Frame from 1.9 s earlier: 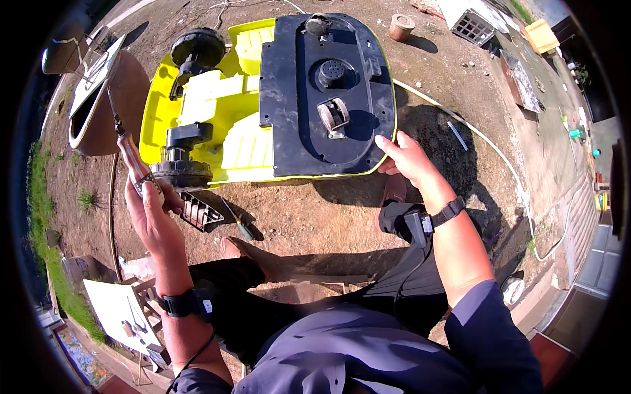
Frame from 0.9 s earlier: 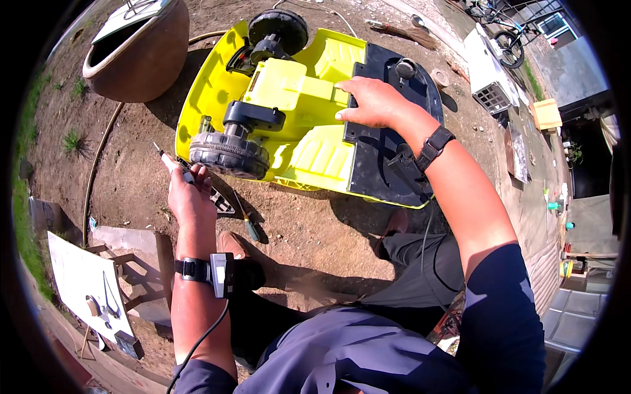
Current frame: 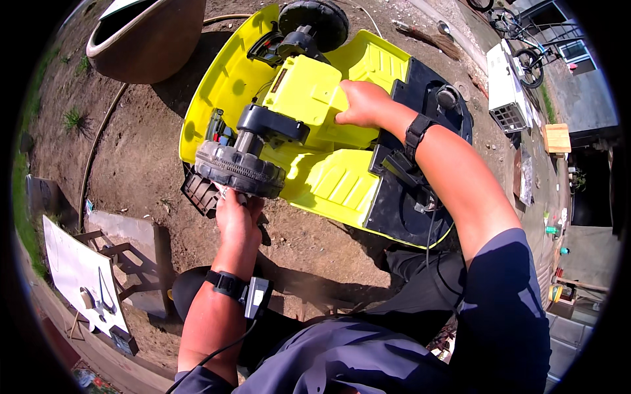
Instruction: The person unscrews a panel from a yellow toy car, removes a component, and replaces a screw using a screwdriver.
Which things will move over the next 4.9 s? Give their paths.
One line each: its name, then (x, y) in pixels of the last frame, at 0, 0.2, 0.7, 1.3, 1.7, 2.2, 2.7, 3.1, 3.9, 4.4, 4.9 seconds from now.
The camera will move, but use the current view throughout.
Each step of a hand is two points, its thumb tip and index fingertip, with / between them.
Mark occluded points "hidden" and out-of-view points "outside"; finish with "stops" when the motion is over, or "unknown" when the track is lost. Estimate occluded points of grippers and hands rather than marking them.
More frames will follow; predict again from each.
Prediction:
yellow toy car: (330, 128) (347, 126) (388, 130) (369, 150) (364, 146) (362, 149) (359, 141) (355, 144) (358, 130) (359, 115) (368, 118)
screwdriver with American flag handle: (219, 189) (214, 154) (199, 150) (224, 137) (219, 137) (212, 132) (189, 126) (198, 144) (212, 77) (159, 122) (162, 172)
left hand: (232, 183)/(239, 183) (226, 163)/(230, 159) (208, 156)/(215, 154) (232, 157)/(235, 152) (230, 153)/(234, 148) (217, 157)/(230, 148) (202, 142)/(210, 136) (208, 162)/(214, 151) (207, 89)/(217, 85) (161, 134)/(166, 128) (168, 188)/(174, 172)
right hand: (340, 119)/(345, 96) (362, 108)/(369, 86) (413, 81)/(415, 84) (413, 121)/(412, 121) (426, 145)/(427, 139) (449, 157)/(463, 135) (483, 161)/(478, 160) (475, 153)/(469, 151) (472, 184)/(466, 184) (471, 188)/(465, 183) (476, 192)/(476, 185)

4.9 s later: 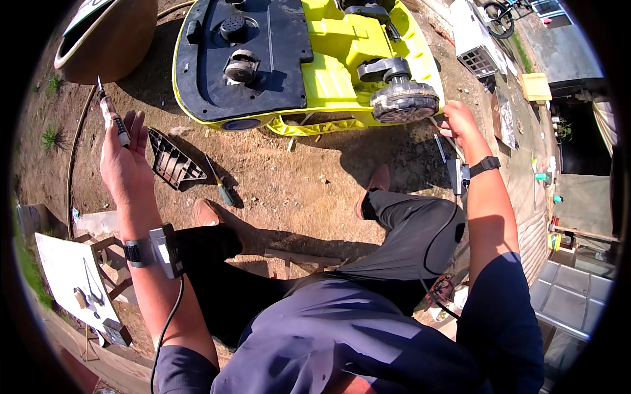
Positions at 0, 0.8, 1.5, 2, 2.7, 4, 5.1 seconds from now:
yellow toy car: (311, 57) (298, 50) (298, 50) (298, 50) (298, 50) (298, 50) (311, 45)
screwdriver with American flag handle: (108, 111) (78, 132) (93, 113) (106, 101) (132, 91) (168, 112) (242, 78)
left hand: (111, 122)/(119, 113) (84, 145)/(87, 139) (94, 133)/(97, 127) (110, 134)/(121, 102) (160, 84)/(153, 75) (184, 112)/(185, 111) (263, 86)/(260, 71)
right hand: (443, 107)/(443, 104) (306, 161)/(301, 150) (316, 113)/(297, 83) (316, 116)/(295, 86) (312, 117)/(298, 83) (299, 117)/(301, 83) (286, 121)/(298, 87)

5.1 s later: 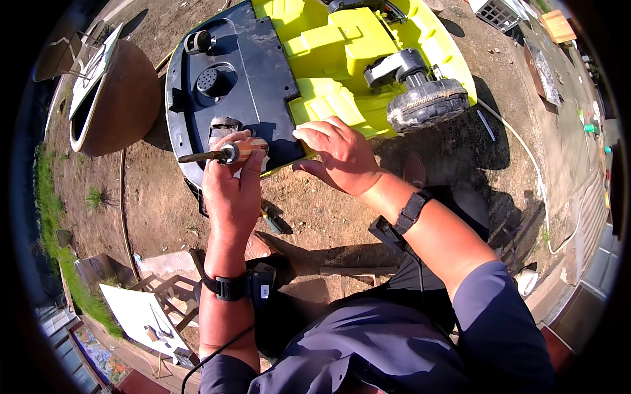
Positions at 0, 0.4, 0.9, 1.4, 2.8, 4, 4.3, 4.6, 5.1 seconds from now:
yellow toy car: (301, 74) (304, 77) (308, 75) (308, 71) (299, 87) (310, 67) (312, 69) (315, 66) (301, 77)
screwdriver with American flag handle: (233, 153) (259, 146) (225, 139) (229, 62) (145, 236) (234, 168) (235, 170) (218, 168) (139, 191)
left hand: (258, 153)/(249, 138) (282, 150)/(276, 136) (267, 127)/(256, 110) (269, 56)/(259, 49) (153, 237)/(157, 237) (241, 170)/(238, 172) (241, 170)/(239, 172) (220, 166)/(225, 169) (138, 209)/(142, 186)
right hand: (298, 170)/(299, 133) (298, 166)/(300, 119) (299, 166)/(301, 124) (300, 170)/(296, 148) (321, 156)/(306, 136) (339, 171)/(328, 132) (337, 176)/(329, 134) (341, 176)/(331, 136) (308, 170)/(306, 133)

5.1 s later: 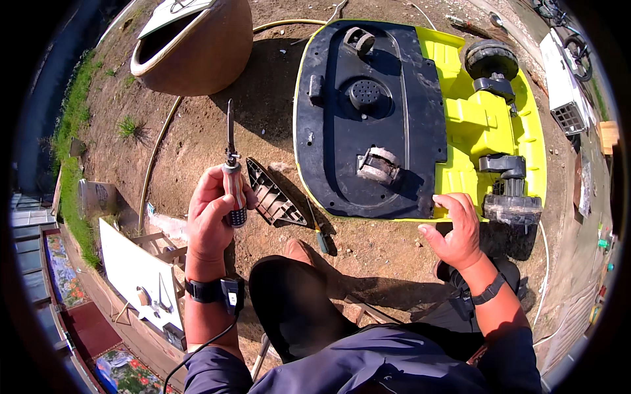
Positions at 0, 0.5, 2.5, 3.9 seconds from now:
screwdriver with American flag handle: (233, 175) (388, 209) hidden (258, 218)
small wooden folding stool: (370, 313) (370, 313) (370, 313) (389, 309)
left hand: (228, 198)/(236, 170) (380, 239)/(388, 201) unknown
right hand: (422, 228)/(438, 198) (440, 223)/(452, 203) (406, 305)/(403, 305) (403, 342)/(388, 331)

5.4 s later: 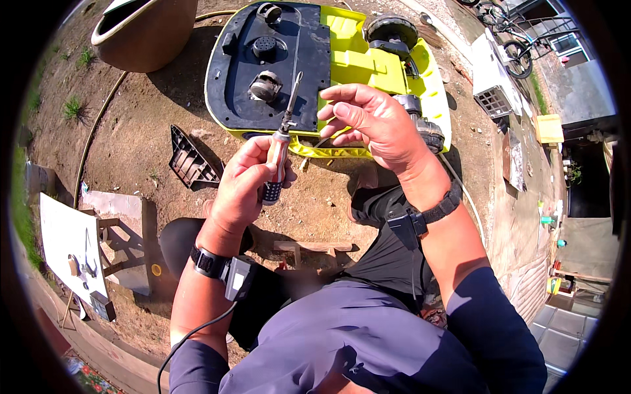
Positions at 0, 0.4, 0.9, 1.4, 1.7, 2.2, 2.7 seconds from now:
screwdriver with American flag handle: (280, 146) (294, 140) (296, 134) (282, 130) (262, 152) (236, 147) (243, 143)
small screw: hidden (309, 124) (322, 115) (350, 98) (345, 106) (315, 134) (313, 135)
left hand: (274, 162)/(285, 143) (291, 157)/(292, 139) (288, 162)/(278, 140) (267, 163)/(256, 134) (244, 154)/(229, 133) (185, 140)/(187, 128) (189, 140)/(192, 130)
right hand: (339, 108)/(323, 98) (315, 120)/(307, 125) (329, 111)/(324, 112) (355, 97)/(356, 95) (349, 103)/(348, 102) (329, 133)/(314, 132) (318, 132)/(311, 134)

